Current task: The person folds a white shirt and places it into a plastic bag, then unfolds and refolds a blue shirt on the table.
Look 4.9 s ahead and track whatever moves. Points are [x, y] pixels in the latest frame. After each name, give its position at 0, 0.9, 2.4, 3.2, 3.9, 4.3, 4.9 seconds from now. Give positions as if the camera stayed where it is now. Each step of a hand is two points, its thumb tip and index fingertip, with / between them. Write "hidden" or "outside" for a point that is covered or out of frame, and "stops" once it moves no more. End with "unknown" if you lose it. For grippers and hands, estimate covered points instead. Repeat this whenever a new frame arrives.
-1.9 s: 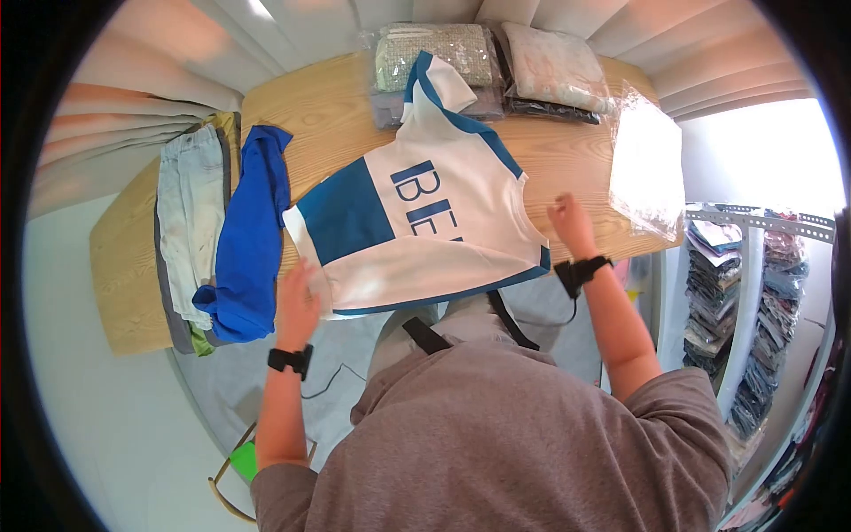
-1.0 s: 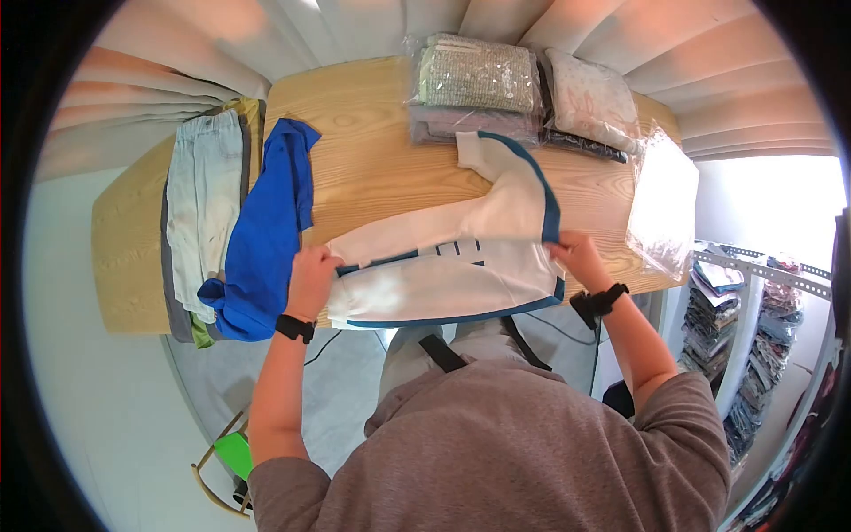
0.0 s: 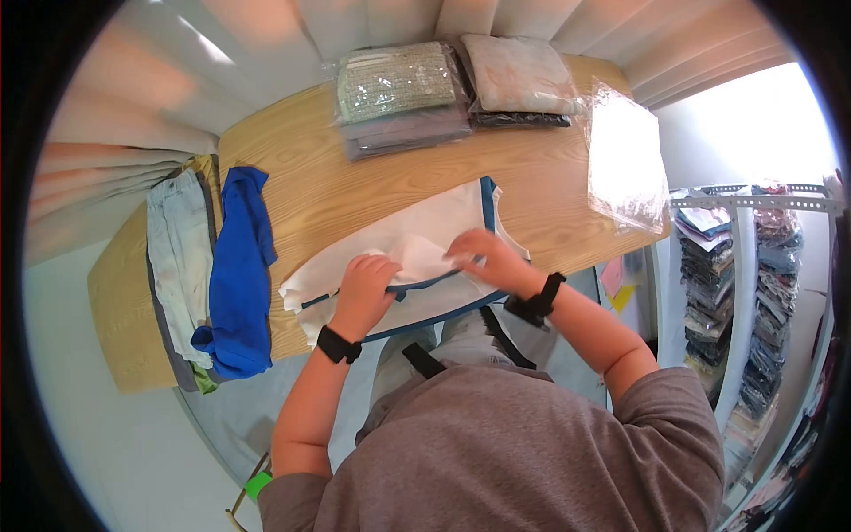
white sweatshirt with teal stripes: [412, 259] [411, 267] [399, 270] [396, 272] [393, 276] [396, 277] [424, 268]
left hand: [390, 291]/[399, 270] [344, 313]/[319, 299] [406, 283]/[414, 268] [318, 302]/[307, 285] [304, 299]/[299, 304] [300, 308]/[304, 302] [362, 288]/[344, 268]
right hand: [460, 262]/[449, 257] [491, 197]/[481, 186] [478, 202]/[457, 183] [407, 271]/[397, 243] [406, 280]/[400, 251] [402, 278]/[402, 247] [401, 288]/[398, 268]

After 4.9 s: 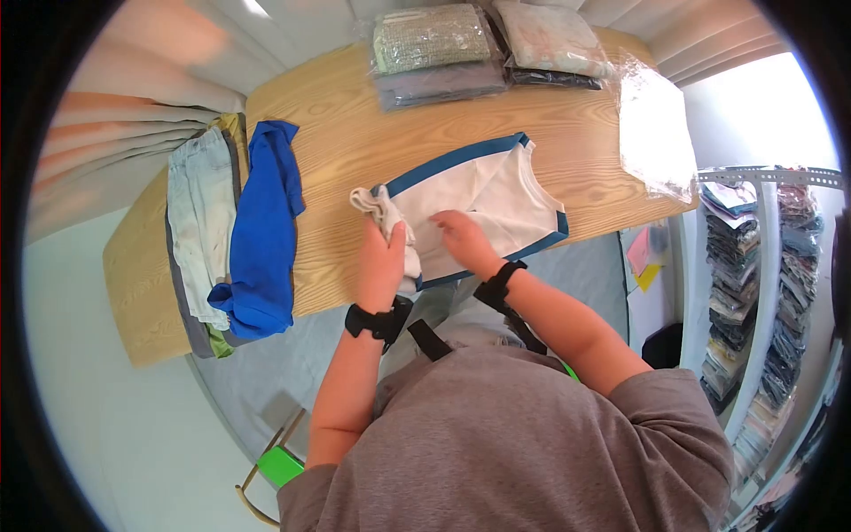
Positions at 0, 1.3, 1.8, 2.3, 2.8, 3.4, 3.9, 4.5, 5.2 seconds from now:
white sweatshirt with teal stripes: [463, 210] [474, 208] [516, 192] [516, 192] [516, 199] [502, 216] [490, 214] stops
left hand: [399, 224]/[379, 206] [421, 231]/[410, 223] [529, 217]/[530, 175] [532, 210]/[531, 179] [477, 154]/[465, 134] [477, 179]/[466, 170] [448, 200]/[445, 195] [443, 201]/[440, 191] [445, 201]/[439, 191]
right hand: [437, 232]/[434, 213] [469, 224]/[466, 198] [520, 193]/[494, 189] [561, 199]/[531, 192] [546, 220]/[528, 217] [540, 226]/[524, 218] [547, 211]/[536, 215] [544, 255]/[551, 250] [547, 247]/[549, 250]

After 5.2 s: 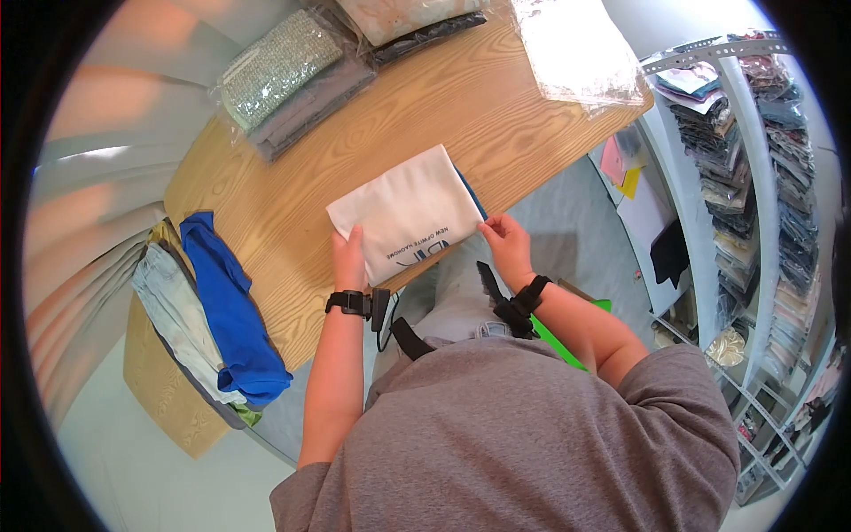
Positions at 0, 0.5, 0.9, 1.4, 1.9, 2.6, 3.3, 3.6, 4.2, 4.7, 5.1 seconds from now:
white sweatshirt with teal stripes: [406, 214] [406, 213] [407, 214] [406, 215] [402, 214] [411, 221] [377, 194] [381, 203] [386, 205] [343, 212] [348, 210]
left hand: [358, 225]/[352, 215] [359, 224]/[353, 213] [359, 223]/[354, 214] [354, 234]/[335, 224] [386, 229]/[365, 195] [382, 226]/[388, 205] [376, 265]/[383, 249] [344, 261]/[332, 242] [344, 247]/[350, 233] [279, 280]/[276, 276] [362, 246]/[343, 242]
right hand: [480, 228]/[486, 228] [481, 223]/[483, 221] [479, 208]/[474, 219] [466, 201]/[471, 188] [433, 224]/[418, 195] [443, 244]/[442, 234] [425, 194]/[411, 170] [463, 163]/[467, 156] [436, 176]/[448, 173] [373, 168]/[375, 150] [394, 185]/[411, 176]

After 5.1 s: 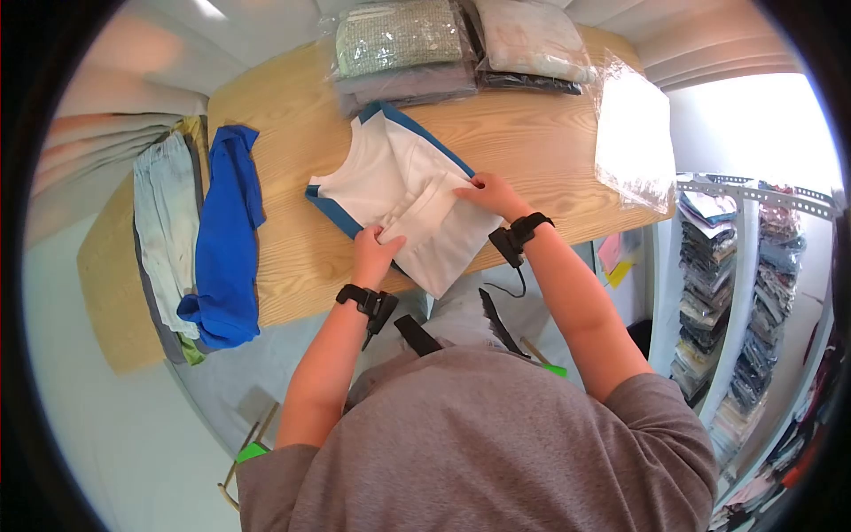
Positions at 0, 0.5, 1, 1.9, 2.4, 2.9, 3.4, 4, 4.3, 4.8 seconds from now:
white sweatshirt with teal stripes: [406, 197] [406, 199] [409, 199] [415, 200] [414, 201] [414, 202] [415, 201] [406, 210] [395, 224] [375, 199]
left hand: [398, 235]/[378, 224] [409, 242]/[409, 231] [419, 242]/[428, 230] [425, 240]/[430, 231] [430, 240]/[429, 233] [427, 241]/[427, 236] [421, 266]/[431, 247] [404, 285]/[418, 259] [382, 300]/[391, 269] [355, 256]/[352, 239]
right hand: [457, 195]/[469, 194] [470, 200]/[471, 197] [477, 207]/[472, 199] [475, 206]/[471, 196] [473, 203]/[476, 193] [434, 219]/[446, 209] [431, 231]/[420, 212] [493, 274]/[471, 248] [474, 253]/[450, 238] [423, 211]/[418, 197]

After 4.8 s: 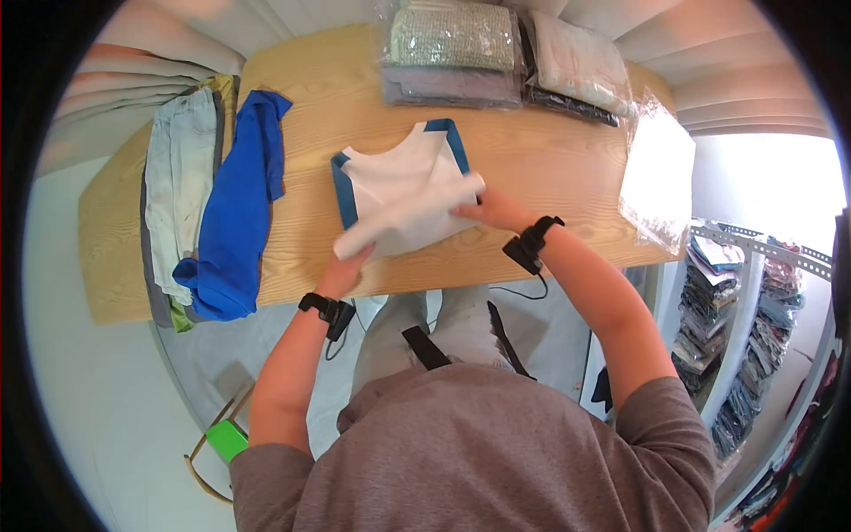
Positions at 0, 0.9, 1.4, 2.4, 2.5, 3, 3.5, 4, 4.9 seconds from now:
white sweatshirt with teal stripes: [407, 193] [398, 176] [409, 206] [407, 211] [408, 210] [406, 208] [405, 201] [396, 170] [379, 162]
left hand: [374, 248]/[372, 230] [350, 194]/[356, 196] [349, 274]/[377, 266] [381, 242]/[374, 230] [382, 238]/[373, 228] [373, 246]/[356, 225] [369, 277]/[390, 254] [368, 234]/[366, 213] [341, 184]/[342, 183]
right hand: [452, 214]/[447, 199] [450, 173]/[447, 176] [493, 243]/[465, 235] [458, 226]/[467, 214] [456, 223]/[465, 211] [449, 271]/[439, 245] [473, 252]/[449, 240] [447, 208]/[442, 188] [436, 153]/[446, 152]

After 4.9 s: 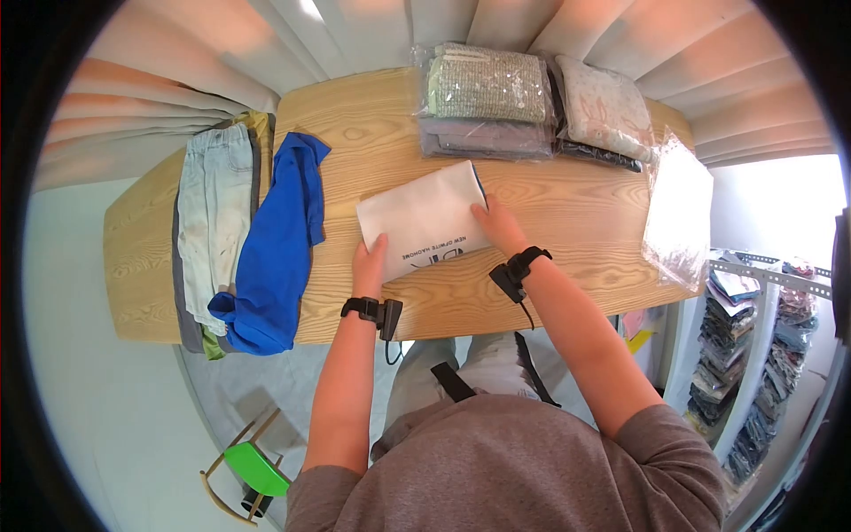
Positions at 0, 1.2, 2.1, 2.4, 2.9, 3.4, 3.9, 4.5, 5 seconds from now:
white sweatshirt with teal stripes: [423, 219] [450, 256] [586, 263] [586, 263] [586, 263] [586, 263] [586, 263] [549, 252] [560, 253]
clear plastic bag: [678, 213] [678, 213] [678, 213] [680, 215] [679, 217] [671, 224] [554, 237] [408, 241] [407, 259]
left hand: [383, 236]/[383, 233] [419, 267]/[432, 249] [455, 276]/[448, 237] [500, 287]/[497, 248] [553, 278]/[554, 239] [650, 241]/[646, 222] [502, 248]/[491, 217] [380, 303]/[370, 286] [406, 315]/[402, 291]
right hand: [473, 207]/[482, 204] [485, 246]/[478, 225] [636, 242]/[656, 236] [644, 246]/[647, 251] [674, 243]/[670, 247] [669, 305]/[669, 305] [642, 293]/[637, 295] [562, 270]/[552, 276] [574, 265]/[563, 258]

